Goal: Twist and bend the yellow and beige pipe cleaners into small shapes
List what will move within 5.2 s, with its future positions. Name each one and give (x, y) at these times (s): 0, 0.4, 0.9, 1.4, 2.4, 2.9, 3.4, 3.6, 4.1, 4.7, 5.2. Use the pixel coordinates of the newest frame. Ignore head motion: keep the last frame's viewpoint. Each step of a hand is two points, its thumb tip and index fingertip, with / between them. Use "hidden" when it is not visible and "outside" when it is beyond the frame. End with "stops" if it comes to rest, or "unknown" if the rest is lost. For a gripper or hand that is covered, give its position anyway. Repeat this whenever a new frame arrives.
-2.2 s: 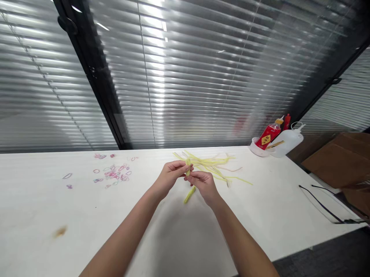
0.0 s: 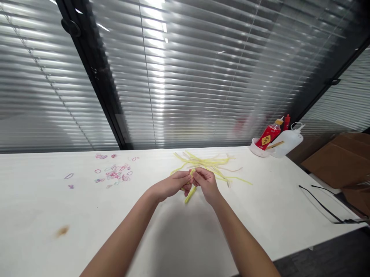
folded yellow pipe cleaner: (191, 175) (192, 178) (192, 182) (191, 186) (193, 195) (184, 193) (186, 194) (184, 189) (179, 172) (171, 165) (163, 160)
folded yellow pipe cleaner: (190, 195) (190, 195) (190, 195) (190, 195) (195, 194) (185, 196) (186, 195) (185, 191) (179, 174) (171, 167) (163, 162)
bunch of yellow and beige pipe cleaners: (209, 164) (209, 164) (209, 164) (209, 164) (209, 164) (208, 164) (209, 169) (209, 166) (207, 167) (206, 167) (205, 170)
left hand: (196, 175)/(191, 185) (196, 178)/(192, 187) (197, 179)/(191, 189) (198, 181)/(193, 189) (193, 203)/(193, 195) (177, 196)/(186, 186) (178, 199)/(184, 197) (178, 196)/(183, 194) (175, 178)/(179, 177) (173, 165)/(172, 167) (165, 159)/(165, 160)
right hand: (193, 172)/(190, 172) (193, 173)/(192, 176) (193, 174)/(192, 180) (210, 161)/(206, 159) (208, 161)/(206, 163) (208, 165)/(207, 157) (204, 169)/(205, 169) (209, 166)/(207, 164) (205, 167)/(205, 163) (203, 168)/(202, 164) (201, 170)/(200, 168)

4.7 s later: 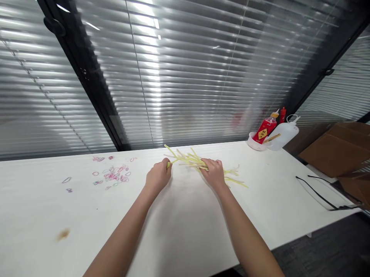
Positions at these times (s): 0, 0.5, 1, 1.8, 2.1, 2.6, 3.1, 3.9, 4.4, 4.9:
folded yellow pipe cleaner: (169, 164) (160, 159) (147, 156) (126, 156) (137, 158) (159, 167) (162, 175) (147, 167) hidden hidden
folded yellow pipe cleaner: (169, 165) (160, 161) (147, 157) (126, 158) (137, 159) (160, 169) (162, 175) (148, 168) hidden hidden
bunch of yellow and beige pipe cleaners: (203, 164) (203, 167) (206, 165) (222, 161) (221, 158) (203, 166) (199, 174) (195, 166) stops
beige pipe cleaner: hidden hidden hidden (177, 171) (182, 172) (173, 185) (171, 187) hidden hidden hidden
left hand: (171, 164)/(170, 166) (163, 158)/(163, 159) (150, 155)/(150, 155) (130, 156)/(131, 157) (142, 158)/(143, 159) (159, 169)/(157, 160) (172, 179)/(163, 180) (154, 169)/(152, 172) (69, 195)/(66, 201) (59, 193)/(53, 175)
right hand: (201, 165)/(200, 161) (199, 167)/(198, 165) (205, 165)/(203, 163) (219, 161)/(217, 159) (215, 157)/(217, 163) (196, 169)/(199, 157) (188, 191)/(188, 184) (196, 175)/(193, 176) (191, 174)/(186, 175) (196, 172)/(192, 171)

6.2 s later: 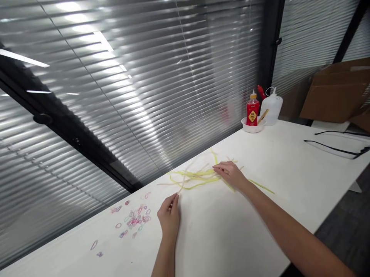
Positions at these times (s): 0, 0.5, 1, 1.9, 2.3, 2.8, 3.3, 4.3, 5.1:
beige pipe cleaner: (188, 168) (187, 168) (194, 166) (194, 167) (195, 164) (195, 165) (197, 165) (192, 162) (171, 184)
left hand: (177, 197)/(177, 195) (176, 198)/(176, 195) (179, 198)/(179, 196) (179, 197)/(181, 195) (180, 198)/(181, 196) (180, 198)/(181, 196) (180, 198)/(182, 196) (181, 198)/(182, 196) (186, 201)/(185, 201)
right hand: (215, 169)/(212, 170) (214, 164)/(213, 160) (227, 154)/(224, 156) (224, 156)/(222, 156) (224, 156)/(222, 156) (224, 157)/(222, 155) (224, 156)/(224, 156) (216, 166)/(217, 165) (195, 203)/(196, 201)

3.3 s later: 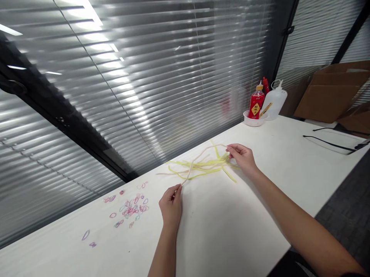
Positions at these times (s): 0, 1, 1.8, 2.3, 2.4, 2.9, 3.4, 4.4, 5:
beige pipe cleaner: (200, 155) (195, 152) (172, 173) (176, 181) (176, 181) (181, 183) (174, 187) (177, 189) (183, 192)
left hand: (181, 188)/(182, 186) (182, 188)/(182, 186) (188, 191)/(187, 191) (192, 193)/(190, 193) (193, 194)/(190, 194) (190, 192)/(190, 190) (188, 192)/(188, 190) (183, 189)/(185, 185) (181, 186)/(183, 182)
right hand: (228, 147)/(228, 147) (219, 156)/(220, 156) (198, 192)/(198, 191) (198, 197)/(197, 196) (198, 197)/(197, 197) (197, 196)/(194, 197) (192, 198)/(193, 196) (194, 198)/(198, 200) (200, 198)/(202, 202)

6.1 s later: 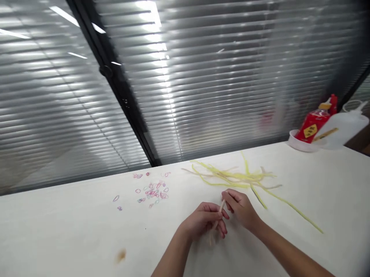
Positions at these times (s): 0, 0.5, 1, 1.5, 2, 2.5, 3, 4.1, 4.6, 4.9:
beige pipe cleaner: (217, 219) (224, 217) (226, 217) (219, 202) (217, 200) (213, 198) (214, 195) (214, 195) (215, 196) (211, 198)
left hand: (222, 215)/(228, 219) (226, 218)/(234, 230) (228, 229)/(231, 224) (212, 195)/(213, 195) (208, 191)/(209, 194) (205, 189)/(205, 187) (206, 190)/(207, 189) (205, 188)/(206, 192) (206, 189)/(206, 193) (204, 187)/(205, 190)
right hand: (223, 192)/(227, 205) (229, 192)/(227, 199) (228, 193)/(226, 193) (226, 194)/(226, 193) (221, 197)/(220, 194) (220, 195)/(216, 191) (219, 196)/(216, 193) (221, 201)/(215, 190) (222, 198)/(216, 199) (225, 194)/(220, 184)

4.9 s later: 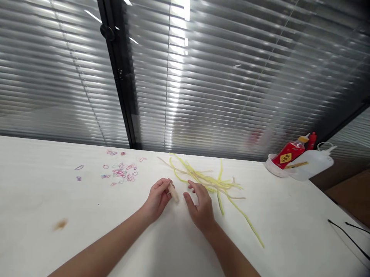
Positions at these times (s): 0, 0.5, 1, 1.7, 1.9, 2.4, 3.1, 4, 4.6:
beige pipe cleaner: (173, 193) (176, 198) (177, 200) (177, 200) (177, 200) (177, 200) (178, 202) stops
beige pipe cleaner: hidden (220, 185) (218, 175) (235, 178) (236, 171) (225, 177) (192, 200) (190, 188) (189, 193)
left hand: (170, 180)/(170, 184) (166, 176)/(173, 178) (167, 177)/(173, 179) (167, 176)/(174, 179) (167, 177)/(173, 180) (169, 178)/(174, 180) (176, 181)/(178, 183) stops
right hand: (188, 193)/(188, 182) (219, 187)/(215, 183) (222, 177)/(219, 175) (233, 175)/(236, 167) (230, 175)/(235, 166) (222, 178)/(221, 168) (187, 197)/(184, 192) (199, 183)/(195, 185) (193, 190)/(186, 186)

